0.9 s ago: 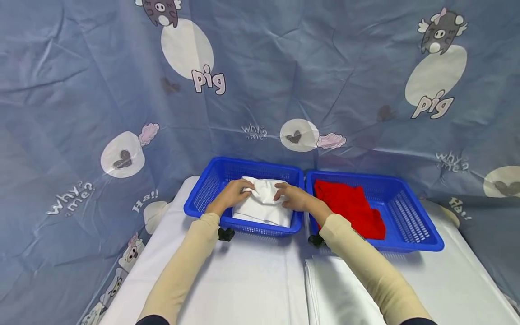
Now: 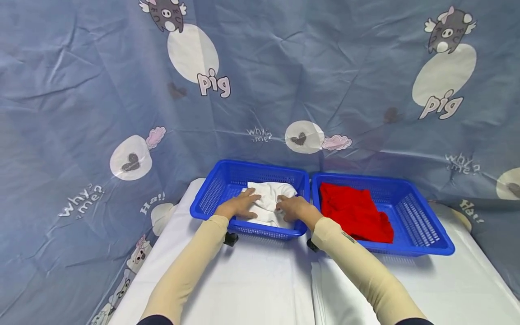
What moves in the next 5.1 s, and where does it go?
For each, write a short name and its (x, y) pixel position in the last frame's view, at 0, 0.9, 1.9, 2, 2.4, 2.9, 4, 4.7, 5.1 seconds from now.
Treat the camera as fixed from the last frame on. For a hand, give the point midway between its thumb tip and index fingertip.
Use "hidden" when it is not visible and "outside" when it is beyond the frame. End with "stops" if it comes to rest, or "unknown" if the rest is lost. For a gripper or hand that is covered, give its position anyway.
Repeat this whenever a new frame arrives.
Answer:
folded white cloth: (340, 299) (340, 299) (340, 299) (340, 299) (340, 299) (340, 299) (353, 298) (323, 247) (303, 215)
left hand: (254, 206) (263, 205) (308, 259) (311, 264) (323, 281) (330, 294) (325, 286) (296, 234) (281, 206)
right hand: (276, 214) (289, 217) (322, 256) (324, 259) (340, 274) (364, 298) (352, 295) (327, 246) (307, 213)

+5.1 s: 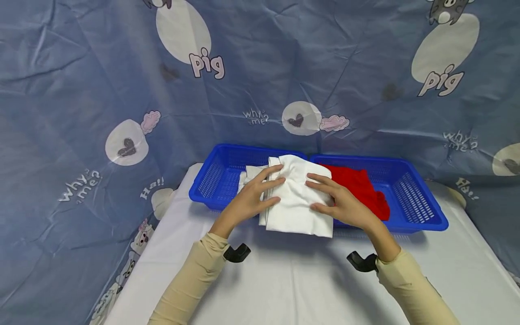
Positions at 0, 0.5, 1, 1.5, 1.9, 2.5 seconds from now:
folded white cloth: (297, 196) (283, 177) (274, 174) (272, 178) (271, 183) (268, 185)
left hand: (277, 189) (265, 170) (259, 167) (259, 172) (257, 178) (255, 183)
right hand: (303, 196) (286, 177) (277, 174) (276, 179) (273, 184) (271, 188)

